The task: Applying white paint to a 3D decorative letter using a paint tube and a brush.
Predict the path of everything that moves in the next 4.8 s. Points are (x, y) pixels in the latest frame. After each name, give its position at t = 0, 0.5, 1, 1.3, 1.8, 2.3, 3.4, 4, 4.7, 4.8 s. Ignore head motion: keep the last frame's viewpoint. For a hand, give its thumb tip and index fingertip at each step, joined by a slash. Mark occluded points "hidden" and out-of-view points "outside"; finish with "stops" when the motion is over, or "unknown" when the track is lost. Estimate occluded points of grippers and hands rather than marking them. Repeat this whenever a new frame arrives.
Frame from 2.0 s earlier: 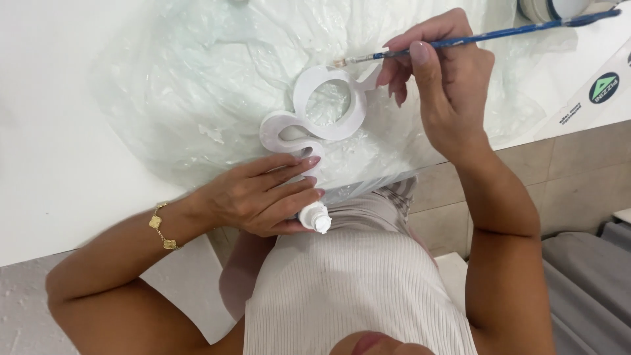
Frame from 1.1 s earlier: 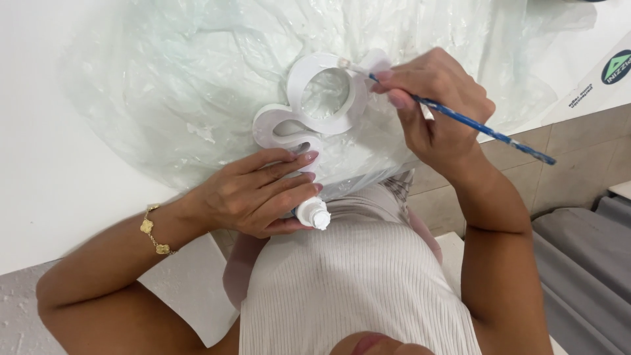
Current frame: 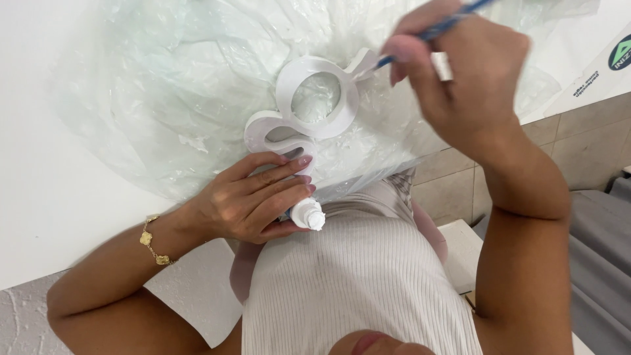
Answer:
blue paintbrush: (434, 32) (433, 33) (431, 26) (418, 28) (457, 55) (464, 23) (485, 56) (457, 57) (378, 41) (394, 34)
right hand: (397, 36)/(393, 60) (448, 15)/(423, 32) (465, 2)/(424, 25) outside/(419, 23) (419, 59)/(405, 64) (450, 10)/(442, 32) (452, 46)/(432, 57) (408, 52)/(397, 64) (332, 48)/(333, 56) (366, 30)/(362, 44)

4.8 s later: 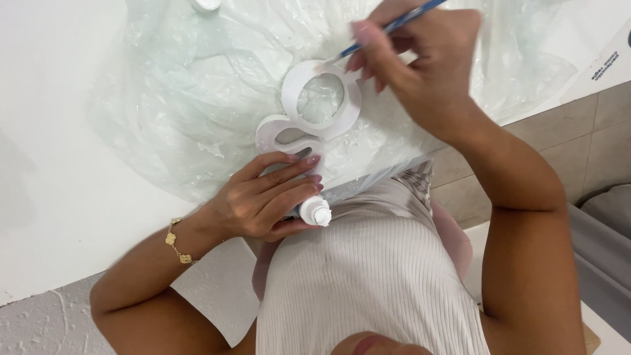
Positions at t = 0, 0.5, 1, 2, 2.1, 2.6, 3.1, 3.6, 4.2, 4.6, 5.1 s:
blue paintbrush: (385, 30) (374, 47) (392, 24) (338, 42) (334, 60) (461, 193) (472, 115) (442, 131) (451, 90) (427, 61) (418, 68)
white paint tube: (312, 209) (312, 209) (313, 210) (315, 211) (316, 214) (268, 153) (270, 171) (296, 202) stops
left hand: (324, 222)/(314, 190) (322, 223)/(315, 189) (323, 223)/(316, 191) (325, 222)/(318, 189) (324, 224)/(319, 192) (293, 153)/(259, 134) (297, 177)/(268, 152) (300, 214)/(297, 179) (296, 213)/(298, 177) (303, 214)/(299, 178) (307, 211)/(299, 177)
right hand: (357, 29)/(356, 43) (319, 63)/(319, 74) (354, 19)/(352, 38) (301, 49)/(311, 64) (290, 93)/(294, 102) (406, 199)/(381, 168) (442, 119)/(431, 109) (400, 127)/(384, 122) (401, 102)/(378, 109) (410, 66)/(384, 76) (395, 80)/(372, 94)

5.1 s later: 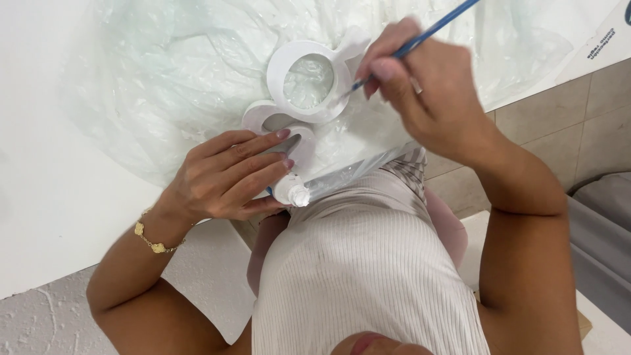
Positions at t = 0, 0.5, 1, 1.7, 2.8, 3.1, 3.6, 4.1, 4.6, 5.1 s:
blue paintbrush: (407, 47) (396, 34) (378, 29) (391, 16) (442, 35) (418, 26) (442, 67) (421, 67) (421, 41) (449, 86)
right hand: (384, 60)/(360, 77) (383, 39)/(365, 63) (389, 1)/(369, 40) (389, 8)/(372, 49) (407, 31)/(393, 40) (411, 15)/(383, 46) (373, 91)/(371, 91) (347, 96)/(342, 96) (346, 61)/(355, 60) (384, 97)/(377, 98)

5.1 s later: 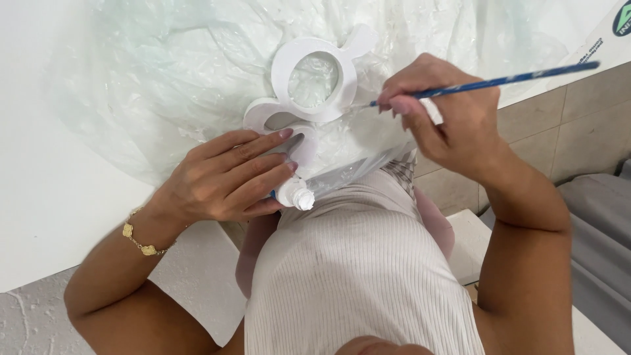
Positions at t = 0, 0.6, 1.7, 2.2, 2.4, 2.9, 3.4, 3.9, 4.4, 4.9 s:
blue paintbrush: (458, 88) (379, 163) (480, 134) (457, 221) (426, 231) (457, 213) (413, 120) (346, 89) (315, 79) (333, 94)
white paint tube: (290, 190) (290, 191) (279, 197) (253, 185) (257, 199) (267, 199) (321, 232) (315, 220) (311, 216) (310, 215)
left hand: (287, 202)/(289, 170) (289, 202)/(290, 169) (286, 209)/(285, 170) (259, 178)/(237, 173) (273, 191)/(241, 195) (279, 191)/(251, 191) (342, 237)/(312, 214) (331, 229)/(313, 205) (327, 227)/(310, 200) (327, 227)/(307, 198)
right hand: (394, 98)/(384, 98) (331, 143)/(328, 130) (420, 105)/(401, 121) (458, 252)/(399, 202) (423, 243)/(388, 215) (443, 212)/(405, 198) (386, 132)/(379, 122) (304, 113)/(306, 106) (288, 95)/(290, 89) (294, 111)/(295, 106)

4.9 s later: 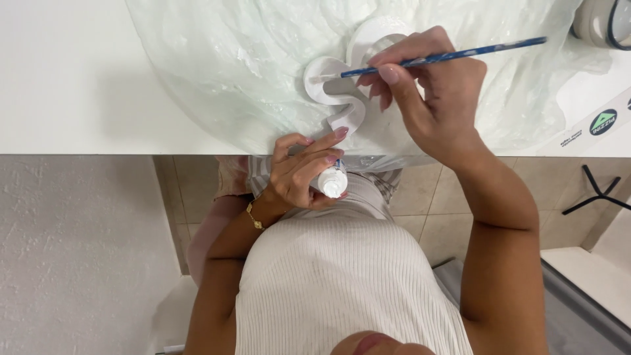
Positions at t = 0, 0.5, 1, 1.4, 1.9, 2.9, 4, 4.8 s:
blue paintbrush: (426, 60) (456, 78) (447, 96) (469, 118) (462, 141) (481, 100) (514, 90) (418, 52)
right hand: (386, 61)/(378, 62) (421, 72)/(410, 71) (410, 86)/(404, 84) (438, 98)/(431, 100) (434, 115)/(424, 120) (446, 84)/(440, 91) (481, 84)/(436, 87) (380, 62)/(361, 70)

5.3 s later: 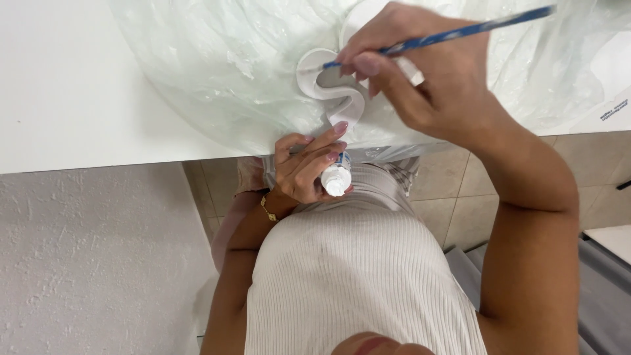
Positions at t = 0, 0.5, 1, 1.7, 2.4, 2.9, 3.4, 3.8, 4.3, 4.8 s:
blue paintbrush: (419, 42) (394, 154) (425, 140) (417, 136) (397, 146) (400, 129) (416, 141) (411, 118) (444, 140) (430, 119)
right hand: (363, 52)/(346, 62) (357, 128)/(354, 117) (384, 122)/(378, 113) (386, 116)/(376, 109) (363, 123)/(361, 123) (361, 108)/(363, 97) (384, 118)/(380, 107) (378, 98)/(376, 86) (411, 109)/(404, 109) (389, 102)/(376, 101)

